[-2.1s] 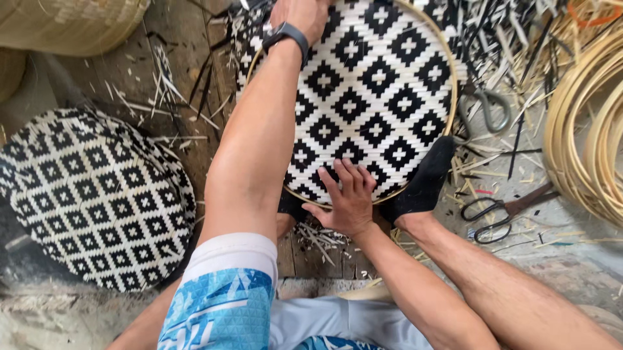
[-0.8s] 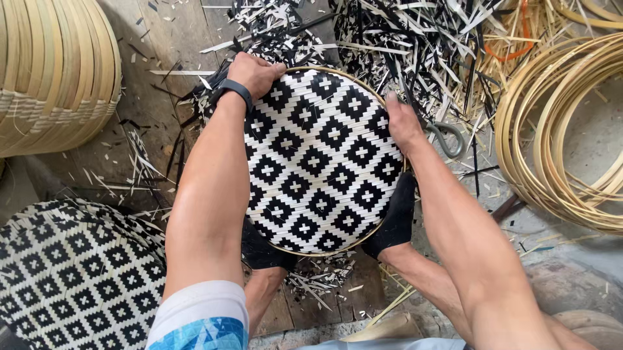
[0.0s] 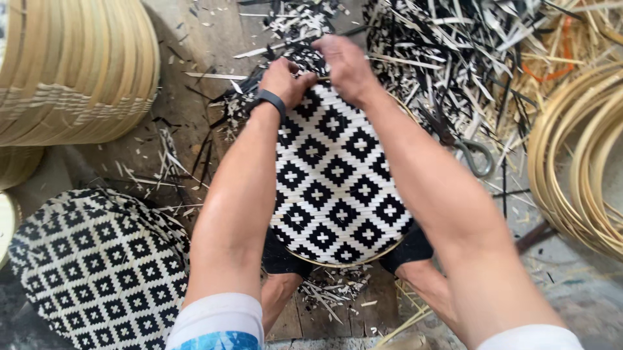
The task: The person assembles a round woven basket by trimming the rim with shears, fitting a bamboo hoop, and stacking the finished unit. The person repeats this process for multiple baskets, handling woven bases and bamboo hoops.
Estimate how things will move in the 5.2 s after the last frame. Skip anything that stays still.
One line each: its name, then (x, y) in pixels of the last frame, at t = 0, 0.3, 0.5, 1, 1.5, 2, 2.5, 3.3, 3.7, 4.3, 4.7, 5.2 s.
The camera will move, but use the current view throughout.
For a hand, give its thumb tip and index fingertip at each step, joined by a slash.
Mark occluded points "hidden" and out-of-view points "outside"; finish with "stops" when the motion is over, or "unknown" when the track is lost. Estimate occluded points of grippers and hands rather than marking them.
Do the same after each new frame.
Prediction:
black-and-white woven mat: (339, 173) (332, 171) (327, 170) (337, 172) (337, 171) (333, 159) (331, 152) (336, 203) (321, 172) (375, 237) (418, 261) hidden
thin bamboo hoop: (343, 171) (340, 168) (336, 168) (343, 170) (343, 167) (334, 159) (332, 153) (336, 203) (321, 172) (369, 204) (343, 202) (331, 197)
round wooden mold with square handle: hidden hidden hidden hidden hidden hidden hidden hidden hidden (366, 183) (343, 195) (333, 193)
left hand: (312, 76)/(293, 66) (253, 125)/(234, 119) (240, 146)/(244, 154) (245, 152)/(248, 159) (247, 167)/(252, 171) (290, 224)/(291, 219) (294, 239)/(310, 229) (229, 182)/(231, 186) (222, 166)/(235, 169) (215, 176)/(232, 173) (252, 180)/(254, 175) (324, 205)/(267, 201)
right hand: (331, 45)/(324, 48) (271, 84)/(297, 92) (264, 100)/(311, 94) (251, 115)/(276, 108) (244, 131)/(286, 110) (399, 220)/(389, 219) (401, 216)/(385, 209) (461, 176)/(474, 169) (427, 120)/(412, 132) (518, 154)/(480, 141) (453, 168)/(446, 166) (340, 187)/(334, 142)

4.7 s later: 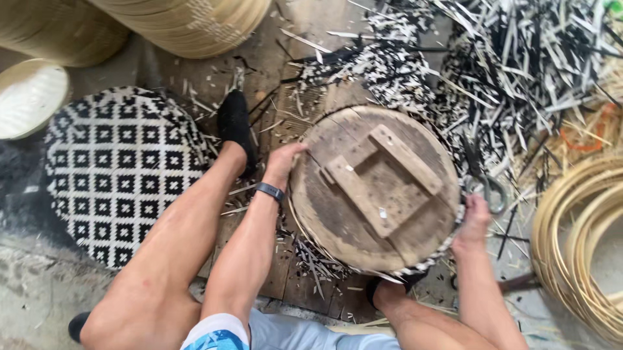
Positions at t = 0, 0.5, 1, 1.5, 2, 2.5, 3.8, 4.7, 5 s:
thin bamboo hoop: (375, 192) (374, 179) (378, 183) (370, 183) (370, 180) (369, 180) (362, 173) (370, 172) (371, 177)
round wooden mold with square handle: (375, 189) (373, 179) (375, 182) (368, 182) (368, 180) (368, 180) (362, 173) (370, 172) (371, 177)
large gray-handled shears: (481, 179) (481, 179) (481, 179) (469, 185) (459, 181) (449, 164) (453, 189) (444, 148) (447, 140)
left hand: (303, 147)/(303, 145) (360, 189)/(312, 168) (356, 187)/(320, 160) (345, 179)/(338, 137) (348, 172)/(343, 133) (346, 174)/(345, 133) (353, 168)/(335, 135) (355, 165)/(334, 134) (444, 200)/(475, 192)
right hand: (475, 195)/(468, 193) (381, 176)/(392, 134) (402, 185)/(419, 161) (462, 212)/(477, 207) (456, 195)/(477, 188) (450, 175)/(471, 174) (455, 196)/(468, 197) (456, 166)/(467, 165) (458, 161)/(474, 148)

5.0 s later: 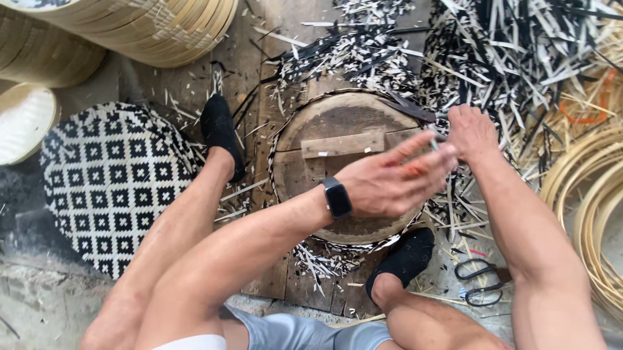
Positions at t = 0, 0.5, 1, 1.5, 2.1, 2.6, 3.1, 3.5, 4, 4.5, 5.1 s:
thin bamboo hoop: (350, 167) (350, 167) (344, 171) (336, 164) (336, 163) (337, 168) (342, 168) (342, 169) (341, 169) (340, 178) (340, 176)
round wooden mold with square handle: (350, 167) (350, 167) (344, 171) (336, 164) (336, 163) (337, 168) (342, 168) (342, 169) (341, 169) (340, 178) (340, 176)
large gray-handled shears: (428, 117) (465, 165) (407, 111) (431, 152) (412, 120) (422, 140) (416, 118) (433, 153) (420, 123) (430, 152) (411, 126)
left hand: (413, 182)/(443, 171) (390, 193)/(410, 178) (336, 207)/(350, 181) (324, 183)/(270, 167) (336, 185)/(279, 186) (324, 185)/(279, 167) (329, 187)/(282, 165) (322, 180)/(291, 145) (323, 181)/(292, 145) (322, 175)/(311, 134) (320, 175)/(313, 131)
right hand: (440, 137)/(455, 122) (460, 177)/(476, 178) (425, 128)/(436, 114) (431, 166)/(454, 157) (426, 137)/(440, 126) (431, 155)/(450, 148) (416, 132)/(440, 128) (429, 164)/(452, 162) (424, 141)/(442, 129) (429, 167)/(450, 157) (417, 139)/(438, 133)

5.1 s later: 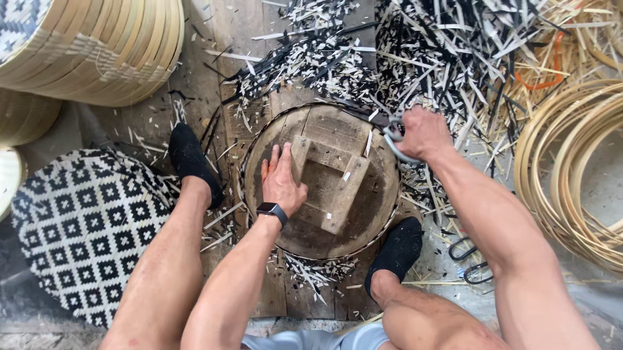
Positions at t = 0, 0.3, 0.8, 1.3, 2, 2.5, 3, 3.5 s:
thin bamboo hoop: (320, 181) (316, 175) (317, 175) (322, 177) (335, 173) (327, 181) (333, 180) (326, 186)
round wooden mold with square handle: (320, 181) (316, 175) (317, 175) (322, 177) (335, 173) (327, 181) (333, 180) (326, 186)
large gray-handled shears: (385, 122) (415, 147) (394, 120) (419, 138) (413, 110) (400, 131) (389, 114) (426, 157)
left hand: (301, 181)/(288, 139) (300, 176)/(255, 159) (303, 195)/(261, 181) (303, 191)/(271, 162) (314, 186)/(285, 151) (306, 184)/(292, 147) (311, 186)/(272, 172) (305, 189)/(263, 180)
right hand: (393, 134)/(413, 126) (414, 157)/(433, 147) (401, 132)/(419, 123) (422, 152)/(441, 147) (431, 128)/(442, 120) (415, 146)/(430, 132) (400, 128)/(413, 115) (425, 170)/(446, 160)

